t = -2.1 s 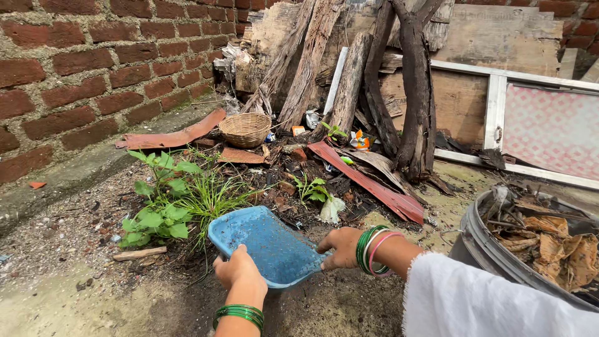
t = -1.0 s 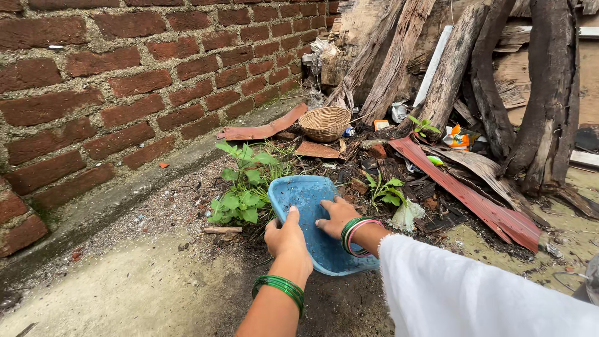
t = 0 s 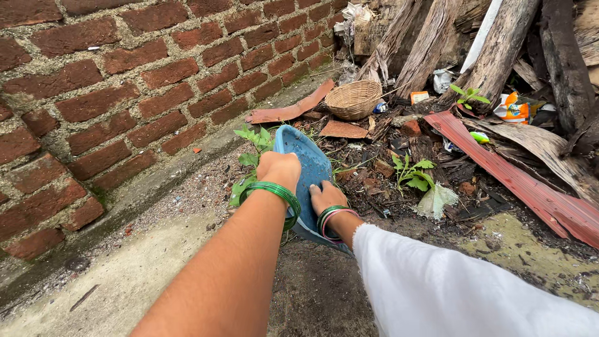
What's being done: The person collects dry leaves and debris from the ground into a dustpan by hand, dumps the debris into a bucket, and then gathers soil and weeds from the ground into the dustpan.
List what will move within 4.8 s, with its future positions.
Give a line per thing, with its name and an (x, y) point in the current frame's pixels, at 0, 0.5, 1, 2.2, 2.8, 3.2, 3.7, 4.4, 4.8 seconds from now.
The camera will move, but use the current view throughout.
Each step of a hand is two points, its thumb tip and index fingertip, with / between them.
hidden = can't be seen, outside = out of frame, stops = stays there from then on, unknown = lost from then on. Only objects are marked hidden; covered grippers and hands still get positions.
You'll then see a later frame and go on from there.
blue plastic dustpan: (309, 183) (334, 208) (327, 216) (339, 216) (374, 227) (362, 231) (364, 261) (376, 264) (373, 256)
left hand: (291, 156)/(282, 164) (305, 180)/(296, 189) (293, 185)/(285, 196) (306, 207)/(307, 221) (353, 222)/(325, 208) (321, 234)/(309, 215) (313, 262)/(298, 256) (347, 237)/(338, 218) (348, 229)/(335, 192)
right hand: (313, 186)/(322, 187) (363, 202)/(367, 201) (419, 223)/(425, 221) (400, 235)/(411, 223) (451, 228)/(461, 218) (435, 237)/(439, 227) (432, 232)/(437, 220) (408, 238)/(413, 222) (407, 260)/(406, 221)

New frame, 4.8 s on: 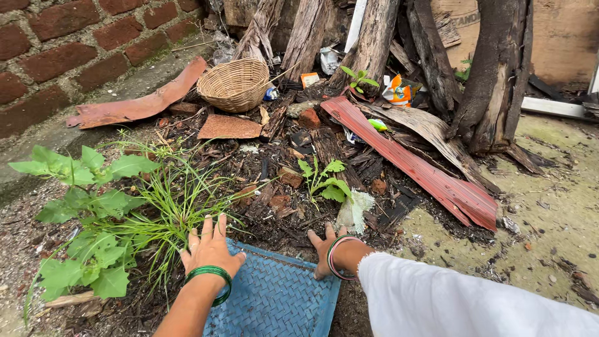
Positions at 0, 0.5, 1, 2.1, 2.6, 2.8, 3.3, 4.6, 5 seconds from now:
pale tattered leaf: (355, 211) (355, 211) (355, 211) (323, 203) (298, 245) stops
small broad-leaved green weed: (324, 180) (324, 180) (324, 180) (324, 180) (324, 180) (324, 180) (326, 181) (311, 193) (335, 208)
clump of dark soil and debris: hidden hidden hidden hidden hidden hidden (294, 231) (291, 246) (295, 245)
left hand: (244, 258)/(220, 213) (237, 237)/(218, 196) (252, 229)/(231, 187) (254, 214)/(242, 196) (230, 215)/(226, 206) (219, 212)/(211, 213) (218, 200)/(208, 208) (218, 196)/(209, 201) (223, 198)/(209, 198)
right hand: (315, 280)/(309, 231) (318, 291)/(307, 235) (333, 285)/(319, 243) (308, 224)/(334, 205) (295, 217)/(302, 181) (278, 228)/(290, 185) (293, 244)/(302, 212) (286, 270)/(291, 227) (280, 270)/(298, 219)

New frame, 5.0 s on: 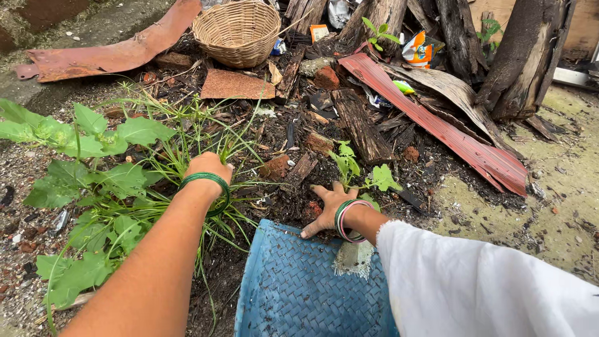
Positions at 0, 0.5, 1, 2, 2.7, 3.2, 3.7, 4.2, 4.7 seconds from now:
pale tattered leaf: (354, 257) (354, 257) (359, 248) (336, 280) stops
small broad-leaved green weed: (359, 174) (344, 175) (330, 199) (310, 215) (353, 206) (379, 209) stops
clump of dark soil and debris: (309, 213) (309, 219) (284, 265) (295, 276) stops
left hand: (232, 166)/(213, 167) (230, 166)/(213, 169) (225, 164)/(210, 167) (222, 161)/(215, 168) (217, 161)/(207, 167) (213, 161)/(199, 162) (218, 162)/(207, 170) stops
right hand: (304, 240)/(314, 187) (306, 240)/(308, 199) (285, 298)/(278, 248) (282, 214)/(287, 151) (299, 217)/(301, 199) (293, 216)/(297, 175) (265, 213)/(287, 159) (270, 199)/(276, 167) (271, 212)/(273, 164)

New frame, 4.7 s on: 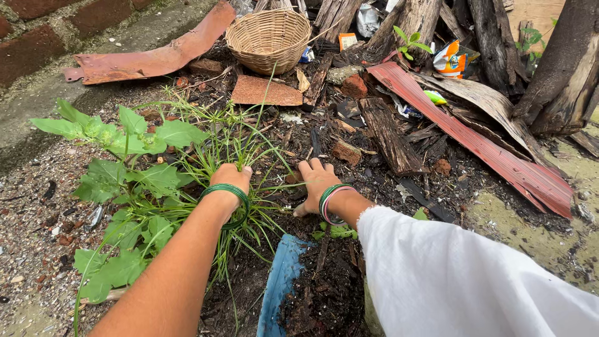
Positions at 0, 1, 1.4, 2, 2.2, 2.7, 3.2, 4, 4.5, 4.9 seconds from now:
clump of dark soil and debris: (326, 288) (326, 288) (326, 288) (326, 288) (326, 288) (326, 288) (326, 288) (325, 327) (315, 327) (325, 325)
brown stone chunk: hidden hidden (382, 167) (366, 184) stops
left hand: (248, 167)/(237, 172) (246, 166)/(237, 175) (246, 165)/(235, 171) (250, 164)/(241, 173) (251, 164)/(241, 172) (249, 166)/(239, 173) (251, 165)/(240, 174) (255, 168)/(243, 173) (259, 167)/(244, 172) (275, 190)/(247, 178)
right hand: (298, 219)/(301, 170) (311, 202)/(331, 192) (383, 175)/(405, 151) (293, 234)/(303, 169) (296, 235)/(302, 175) (311, 224)/(307, 194) (303, 237)/(311, 186) (300, 285)/(301, 252) outside/(271, 299) (316, 281)/(306, 251)

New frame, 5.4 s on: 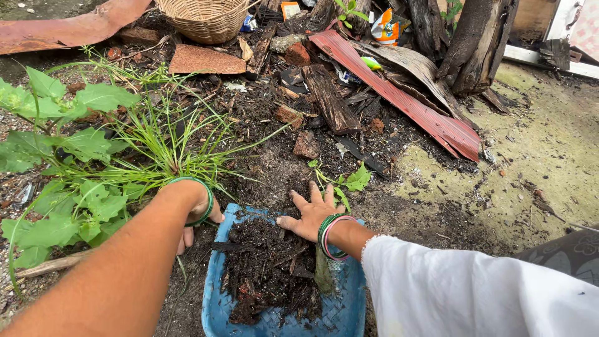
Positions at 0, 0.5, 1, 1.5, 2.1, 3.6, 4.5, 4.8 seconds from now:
blue plastic dustpan: (284, 279) (284, 280) (282, 279) (284, 279) (296, 257) (270, 258) stops
small broad-leaved green weed: (343, 183) (355, 189) (324, 186) (285, 208) (283, 222) (283, 222) (283, 222) (300, 199)
clump of dark soil and debris: (270, 270) (270, 270) (270, 270) (264, 279) (269, 254) (269, 254) (269, 254) (265, 257)
left hand: (225, 220)/(192, 229) (231, 229)/(212, 241) (234, 226)/(219, 239) (232, 222)/(215, 239) (225, 213)/(221, 224) (208, 163)/(195, 181) (212, 166)/(196, 185) (213, 165)/(196, 183)
right hand: (277, 223)/(293, 192) (282, 225)/(303, 181) (264, 232)/(281, 207) (250, 276)/(260, 242) (286, 207)/(271, 184) (219, 187)/(231, 147) (254, 207)/(255, 190) (249, 243)/(253, 216)

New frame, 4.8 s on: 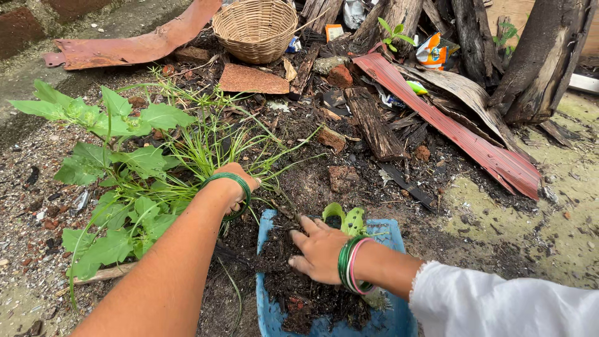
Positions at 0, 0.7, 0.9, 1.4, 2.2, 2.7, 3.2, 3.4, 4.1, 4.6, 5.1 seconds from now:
small broad-leaved green weed: (344, 221) (348, 262) stops
left hand: (259, 180)/(242, 197) (268, 187)/(248, 194) (267, 187)/(249, 192) (272, 192)/(250, 189) (274, 195)/(254, 194) (278, 202)/(259, 199) (280, 200)/(258, 196) (281, 201)/(260, 198) (277, 206)/(261, 202) (270, 209)/(260, 205) (261, 212)/(256, 210)
right hand: (292, 263)/(295, 235) (296, 233)/(308, 211) (293, 242)/(307, 226) (291, 229)/(299, 206) (282, 227)/(290, 219) (271, 229)/(269, 206) (296, 227)/(300, 218) (304, 228)/(308, 221) (284, 258)/(303, 238) (282, 246)/(289, 220) (293, 258)/(297, 235)

